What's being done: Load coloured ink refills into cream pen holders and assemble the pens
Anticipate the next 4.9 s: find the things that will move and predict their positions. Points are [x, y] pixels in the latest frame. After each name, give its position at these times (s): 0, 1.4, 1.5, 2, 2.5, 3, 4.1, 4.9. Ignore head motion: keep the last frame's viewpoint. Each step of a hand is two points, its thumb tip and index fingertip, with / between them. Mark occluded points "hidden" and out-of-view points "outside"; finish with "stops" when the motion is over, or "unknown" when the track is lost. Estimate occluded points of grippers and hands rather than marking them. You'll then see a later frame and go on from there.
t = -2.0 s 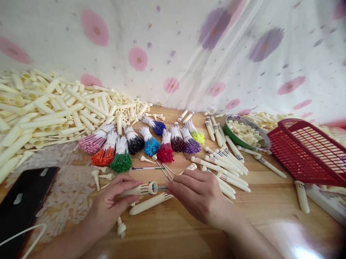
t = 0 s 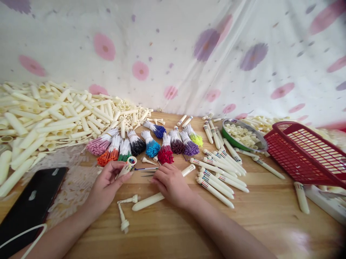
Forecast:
cream multicolour pen: [126, 169] [133, 186] [134, 185] [137, 185] [140, 184] [141, 194] [149, 183] [150, 185]
cream pen cap plunger: hidden [153, 186] [154, 186] [154, 180] [156, 178] [156, 180] [154, 161] [155, 160]
left hand: [131, 172]/[125, 167] [131, 186]/[133, 185] [133, 186]/[134, 185] [136, 188]/[138, 181] [138, 185]/[145, 182] [150, 190]/[146, 194] [154, 188]/[149, 189] [155, 188]/[153, 188]
right hand: [151, 180]/[155, 183] [150, 193]/[159, 185] [152, 188]/[161, 188] [155, 171]/[161, 182] [157, 165]/[163, 181] [153, 168]/[160, 182] [172, 158]/[164, 165] [152, 169]/[146, 162]

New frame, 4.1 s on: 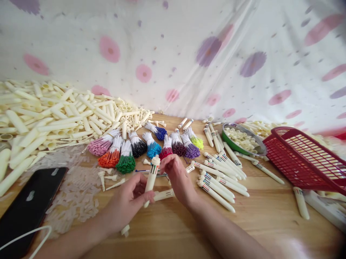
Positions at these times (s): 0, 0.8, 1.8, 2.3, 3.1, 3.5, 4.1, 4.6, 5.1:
cream multicolour pen: [150, 183] [152, 186] [154, 186] [150, 181] [152, 184] [149, 180] [147, 177] [149, 178] hidden
cream pen cap plunger: [156, 161] [158, 161] [163, 165] [158, 158] [165, 162] [160, 157] [161, 159] [159, 157] hidden
left hand: [156, 189]/[151, 190] [157, 189]/[155, 189] [160, 192]/[156, 188] [151, 182]/[156, 184] [153, 183]/[158, 189] [150, 178]/[156, 184] [149, 177]/[154, 182] [154, 182]/[154, 178] [145, 175]/[148, 172]
right hand: [175, 158]/[167, 165] [154, 170]/[148, 163] [163, 156]/[156, 163] [158, 161]/[149, 156] [168, 149]/[149, 156] [167, 150]/[147, 158] [163, 153]/[155, 155] [160, 156]/[152, 154] [205, 145]/[207, 140]

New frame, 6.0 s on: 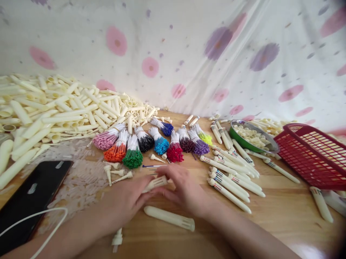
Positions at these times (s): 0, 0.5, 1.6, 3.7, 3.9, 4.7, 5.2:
cream slotted pen holder: [170, 218] [137, 185] hidden [171, 171] stops
cream slotted pen holder: [152, 186] [110, 161] [91, 190] [111, 175] [115, 178] [132, 191] [132, 193]
pink ink refill: hidden hidden hidden [143, 148] [160, 162] [158, 159] [152, 165]
left hand: [152, 190]/[159, 179] [119, 159]/[120, 151] [113, 169]/[114, 167] [123, 164]/[125, 168] unknown
right hand: [155, 187]/[156, 176] [125, 220]/[125, 213] [100, 142]/[104, 135] [159, 126]/[160, 129] [179, 142]/[180, 143] [173, 147]/[175, 146] [161, 152]/[165, 153]

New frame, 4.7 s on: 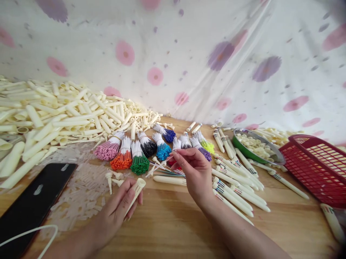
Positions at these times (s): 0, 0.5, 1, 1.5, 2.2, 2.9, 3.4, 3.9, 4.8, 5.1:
cream slotted pen holder: [133, 199] [133, 201] [134, 201] [127, 208] [125, 213] [125, 218] [124, 224] [124, 224] [120, 229] [122, 226]
pink ink refill: [159, 168] [154, 173] [153, 176] [147, 183] [146, 187] [148, 193] [149, 201] [148, 201] [145, 209] [146, 207]
left hand: [136, 189]/[142, 199] [138, 187]/[141, 201] [140, 187]/[142, 201] [141, 183]/[144, 194] [143, 184]/[144, 199] [142, 195]/[144, 205] [144, 202]/[148, 212] [146, 202]/[149, 209] [143, 206]/[146, 223] [144, 203]/[146, 217]
right hand: [174, 156]/[177, 155] [163, 161]/[166, 161] [158, 167]/[162, 167] [148, 181]/[149, 184] [148, 187]/[150, 189] [153, 196]/[148, 194] [155, 205]/[148, 203] [150, 204]/[148, 208] [150, 211]/[144, 218] [147, 209]/[144, 213]

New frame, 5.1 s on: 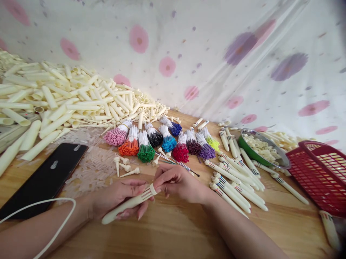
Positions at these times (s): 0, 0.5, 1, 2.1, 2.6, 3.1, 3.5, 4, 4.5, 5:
cream slotted pen holder: [129, 204] [133, 195] [115, 170] [131, 195] [133, 193] [135, 194] [135, 197] stops
orange ink refill: hidden hidden hidden [170, 155] [168, 161] [162, 167] [161, 167] [163, 167] [163, 167] [161, 170]
left hand: [150, 186]/[151, 199] [151, 178]/[150, 185] [122, 148]/[127, 160] [146, 174]/[147, 183] [148, 177]/[148, 181] [150, 180]/[148, 187] [150, 180]/[149, 189] [149, 182]/[150, 189] stops
right hand: [153, 191]/[149, 195] [158, 178]/[154, 179] [143, 156]/[143, 148] [186, 144]/[186, 144] [184, 149]/[185, 148] [169, 159]/[169, 158] [168, 155]/[167, 158] [174, 152]/[174, 155] [175, 152]/[175, 155] [169, 158]/[170, 161]

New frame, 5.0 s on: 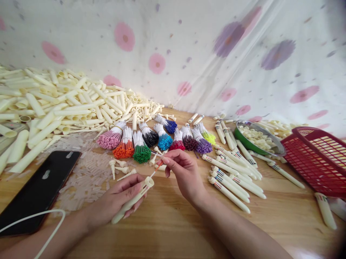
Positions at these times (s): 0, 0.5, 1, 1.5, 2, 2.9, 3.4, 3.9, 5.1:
cream slotted pen holder: [132, 200] [133, 202] [136, 190] [138, 190] [138, 191] [140, 196] [141, 197] [121, 177] [127, 177]
orange ink refill: [156, 170] [156, 171] [150, 174] [151, 174] [150, 177] [153, 184] [153, 192] hidden hidden
left hand: [146, 184]/[147, 191] [146, 186]/[147, 192] [144, 193]/[147, 183] [145, 193]/[149, 182] [144, 194]/[149, 183] [146, 199]/[152, 188] [146, 204]/[152, 192] [129, 167]/[129, 162] [135, 165]/[134, 159]
right hand: [163, 157]/[164, 160] [162, 159]/[163, 162] [151, 174]/[152, 175] [152, 176]/[152, 178] [149, 174]/[152, 182] [153, 185]/[151, 192] [161, 200]/[154, 199] [146, 162]/[144, 154] [144, 169]/[138, 167]

